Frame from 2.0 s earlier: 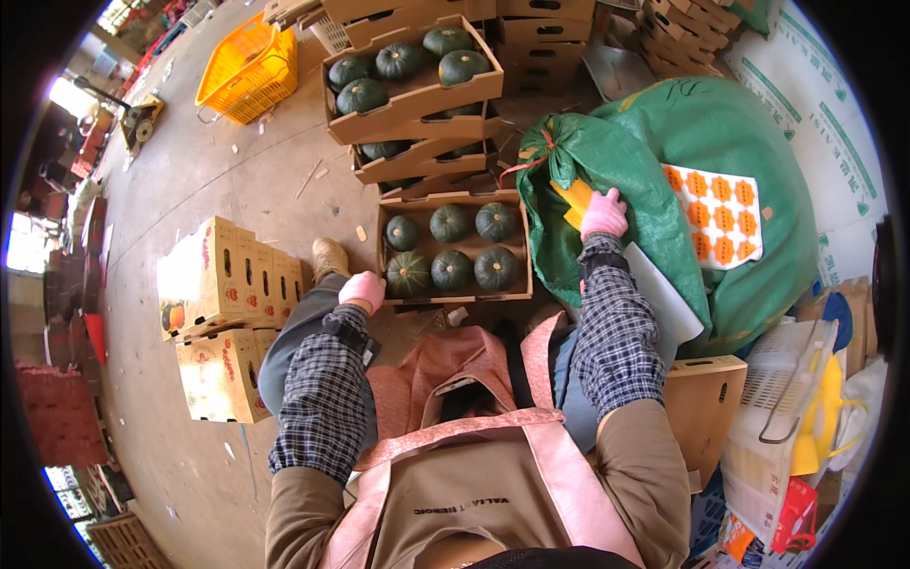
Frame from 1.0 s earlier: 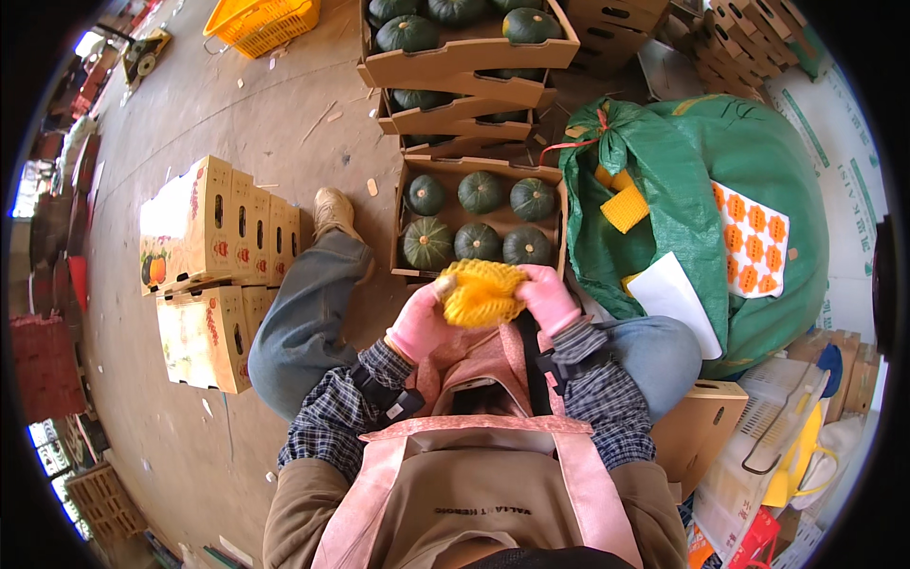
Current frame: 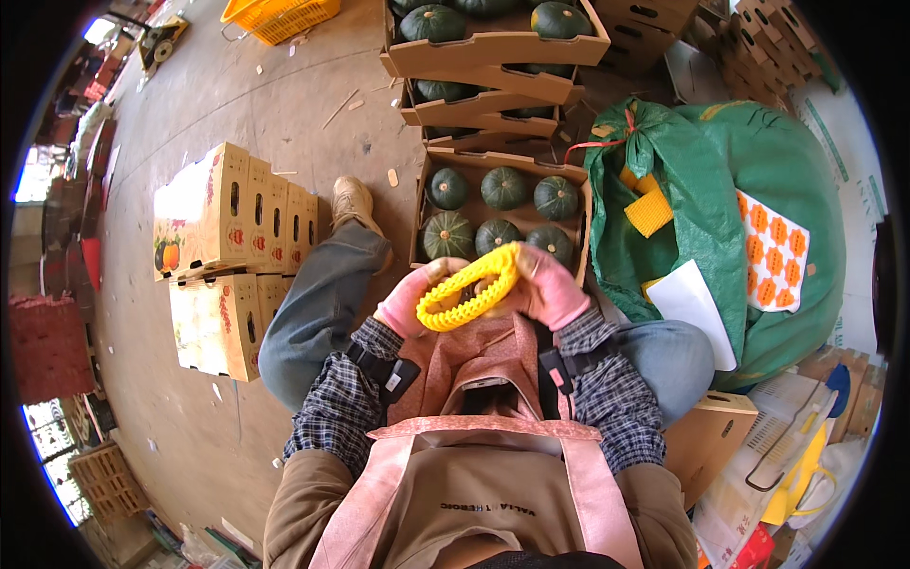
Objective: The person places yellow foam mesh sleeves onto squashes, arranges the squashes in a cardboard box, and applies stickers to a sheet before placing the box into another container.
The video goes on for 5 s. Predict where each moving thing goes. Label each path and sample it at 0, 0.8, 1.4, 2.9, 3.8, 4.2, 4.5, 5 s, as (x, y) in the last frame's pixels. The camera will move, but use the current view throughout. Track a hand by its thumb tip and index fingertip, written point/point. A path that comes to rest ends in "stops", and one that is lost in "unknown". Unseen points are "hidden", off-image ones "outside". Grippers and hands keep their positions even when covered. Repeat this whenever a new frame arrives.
dark green squash: (498, 236) (498, 236) (448, 231) (510, 243) stops
yellow foam mesh sleeve: (469, 289) (458, 252) (449, 234) (520, 244) stops
yellow foam mesh sleeve: (648, 212) (648, 212) (648, 212) (649, 209) (533, 239) (504, 267) (501, 268) (484, 291)
left hand: (451, 262)/(473, 270) (437, 227)/(434, 223) (421, 204)/(412, 197) (484, 262)/(501, 212) (507, 248)/(503, 237) (469, 252)/(500, 245) (492, 265)/(491, 253) (444, 235)/(467, 240)
right hand: (516, 262)/(491, 262) (470, 236)/(477, 234) (481, 204)/(491, 211) (631, 238)/(637, 231) (544, 246)/(558, 222) (530, 273)/(518, 258) (500, 252)/(495, 236) (517, 306)/(481, 292)

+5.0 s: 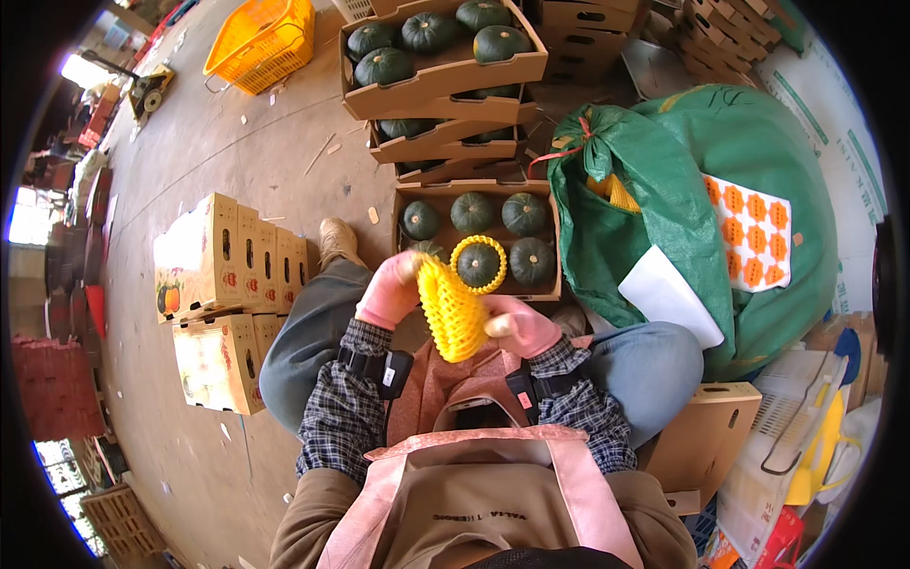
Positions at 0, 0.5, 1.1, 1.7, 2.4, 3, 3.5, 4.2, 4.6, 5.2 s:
dark green squash: (473, 212) (481, 233) (489, 256) (480, 255) (480, 225) (482, 215) stops
dark green squash: (532, 260) (532, 260) (532, 260) (532, 260) (532, 260) (532, 260) (534, 263) (449, 263) hidden hidden
yellow foam mesh sleeve: (452, 309) (471, 224) (488, 256) (477, 251) (480, 226) (487, 217) (477, 213) stops
yellow foam mesh sleeve: hidden hidden hidden hidden hidden hidden (615, 188) (540, 239) (491, 285) (480, 288)
left hand: (415, 262)/(438, 265) (465, 203)/(463, 195) (468, 227)/(465, 227) (484, 271)/(478, 230) (475, 264)/(464, 193) (460, 235)/(465, 195) (543, 292)/(544, 241) (469, 271)/(446, 225) (485, 282)/(486, 279) (460, 291)/(464, 272)
right hand: (487, 321)/(454, 312) (482, 209)/(490, 207) (515, 232)/(519, 234) (500, 258)/(503, 242) (512, 223)/(516, 199) (533, 211)/(528, 205) (622, 203)/(630, 188) (551, 247)/(560, 233) (508, 286)/(521, 255) (515, 285)/(506, 270)

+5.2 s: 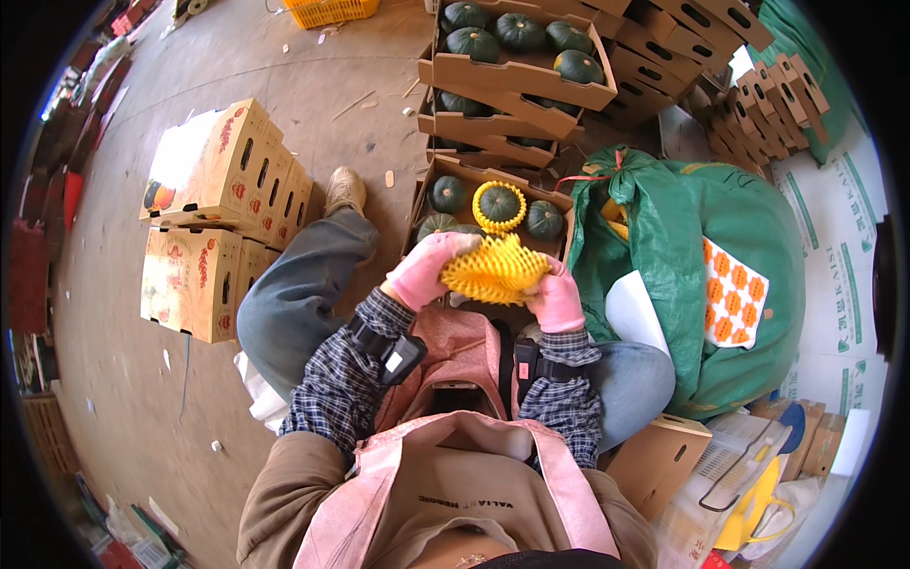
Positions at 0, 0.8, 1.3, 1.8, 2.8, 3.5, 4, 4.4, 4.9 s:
dark green squash: hidden (469, 253) (469, 253) (505, 252) (569, 244) (530, 259) (541, 260) stops
dark green squash: (543, 219) (543, 219) (543, 219) (543, 219) (543, 219) (543, 219) (548, 221) (519, 244) (512, 247)
yellow foam mesh sleeve: (497, 253) (497, 253) hidden hidden (508, 259) (498, 246) (470, 238) stops
yellow foam mesh sleeve: (495, 270) (456, 298) (484, 244) (518, 242) (575, 234) (529, 254) (544, 257) stops
yellow foam mesh sleeve: hidden hidden hidden hidden hidden hidden (633, 232) (615, 224) (516, 246)
left hand: (479, 267)/(487, 251) (408, 262)/(422, 268) (448, 232)/(444, 229) (476, 216)/(475, 223) (508, 242)/(502, 215) (503, 271)/(492, 227) (556, 247)/(548, 206) (525, 270)/(523, 220) (525, 288)/(514, 266)
right hand: (525, 277)/(520, 261) (473, 317)/(444, 293) (490, 239)/(496, 233) (526, 240)/(522, 242) (535, 255)/(587, 234) (537, 249)/(558, 231) (639, 250)/(642, 247) (621, 236)/(624, 226) (537, 250)/(528, 230)

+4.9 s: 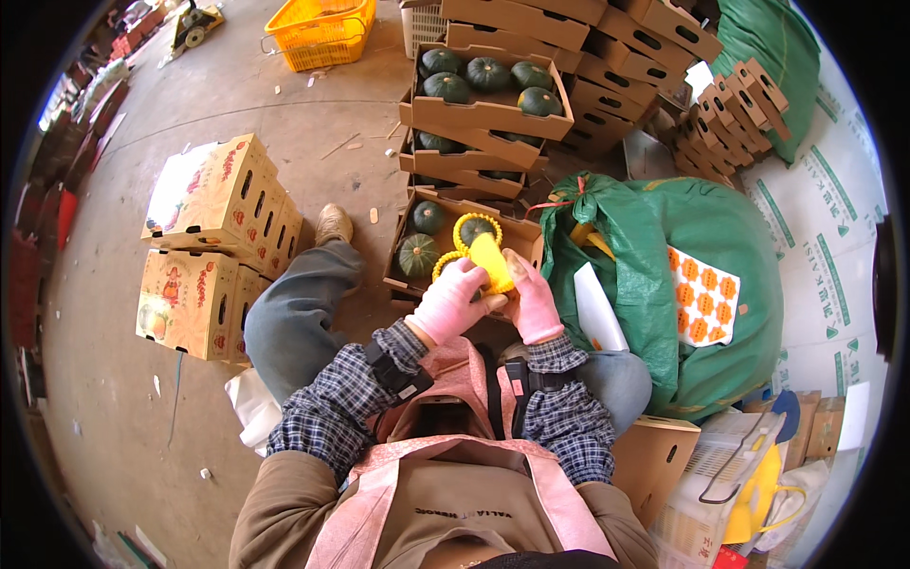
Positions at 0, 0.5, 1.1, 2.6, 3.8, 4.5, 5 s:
dark green squash: (488, 268) (479, 269) (479, 269) (464, 272) (531, 233) (510, 244) (517, 243)
yellow foam mesh sleeve: (491, 265) (489, 274) (475, 293) (466, 263) (531, 222) (505, 240) (517, 244)
left hand: (501, 302)/(490, 283) (469, 290)/(466, 282) (463, 300)/(468, 291) (448, 242)/(446, 245) (489, 250)/(490, 217) (478, 259)/(477, 220) (435, 240)/(438, 207)
right hand: (509, 266)/(501, 251) (482, 292)/(504, 254) (482, 297)/(476, 281) (490, 253)/(492, 258) (506, 249)/(544, 217) (502, 269)/(517, 233) (600, 258)/(608, 250)

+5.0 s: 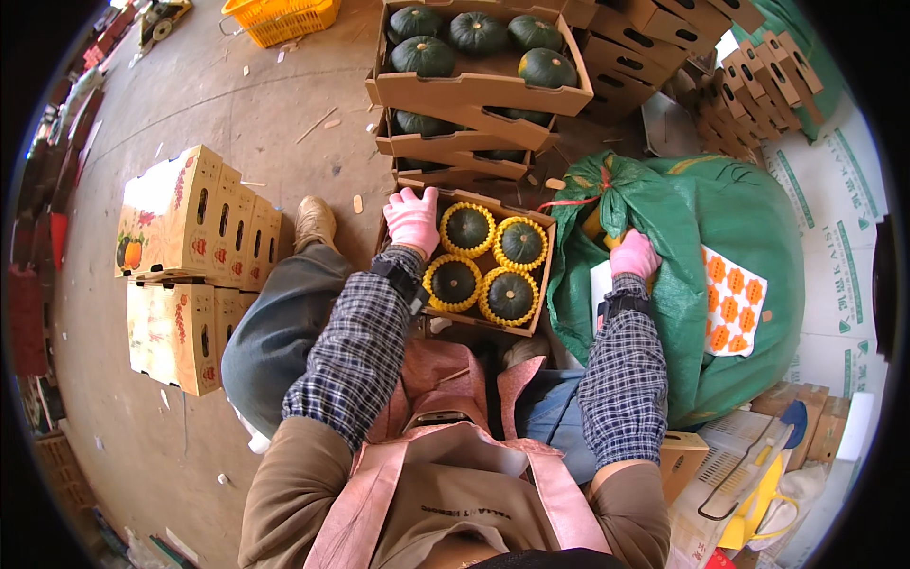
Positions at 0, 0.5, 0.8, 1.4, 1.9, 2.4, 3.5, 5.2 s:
small dark green squash: (411, 218) (484, 265) (482, 271) (482, 271) (482, 271) (482, 271) (464, 263) (422, 216)
yellow foam mesh sleeve: (616, 239) (552, 249) (477, 316) (474, 274) (474, 327) (463, 353) (463, 266) (410, 214)
left hand: (429, 233)/(430, 194) (488, 279)/(488, 260) (478, 307)/(481, 305) (455, 296)/(462, 280) (468, 319)/(472, 304) (455, 353)/(462, 347) (441, 236)/(439, 239) (416, 269)/(395, 242)
right hand: (619, 249)/(628, 239) (550, 271)/(563, 248) (463, 354)/(489, 319) (494, 300)/(497, 277) (488, 317)/(481, 288) (482, 321)/(485, 321) (489, 241)/(494, 245) (406, 236)/(421, 198)

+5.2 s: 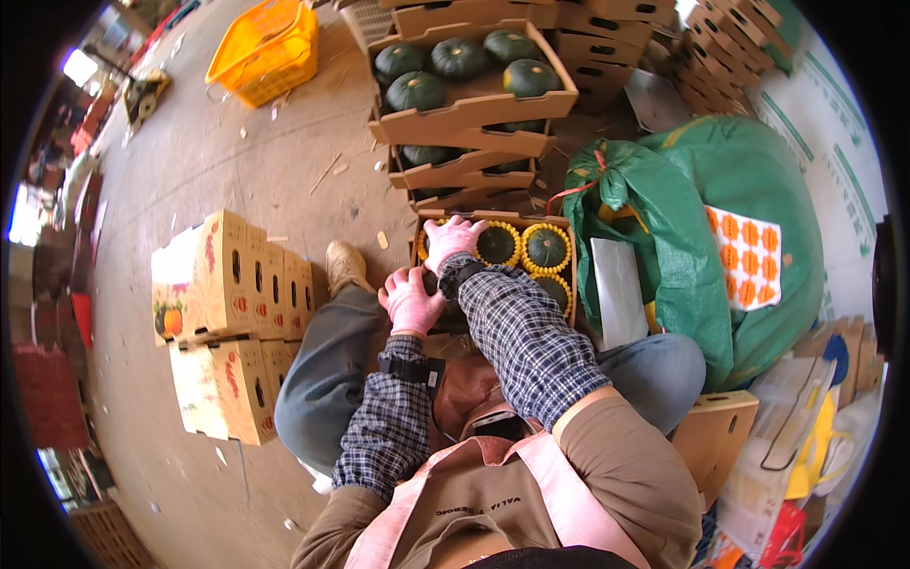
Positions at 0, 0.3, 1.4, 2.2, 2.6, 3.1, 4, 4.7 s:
striped green squash: (425, 284) (439, 290) (500, 318) (500, 318) (500, 318) (500, 318) (483, 297) (479, 291)
yellow foam mesh sleeve: hidden hidden (513, 289) (517, 313) (512, 311) (505, 367) (484, 287) (481, 292)
left hand: (446, 292)/(422, 271) (457, 314)/(415, 269) (536, 336)/(519, 317) (487, 309)/(507, 290) (509, 310)/(507, 303) (480, 312)/(504, 311) (461, 261)/(461, 263) (461, 273)/(461, 260)
right hand: (431, 263)/(437, 224) (550, 209)/(554, 211) (518, 295)/(528, 283) (532, 301)/(518, 289) (527, 297)/(513, 281) (538, 373)/(504, 370) (510, 269)/(512, 267) (510, 284)/(499, 267)

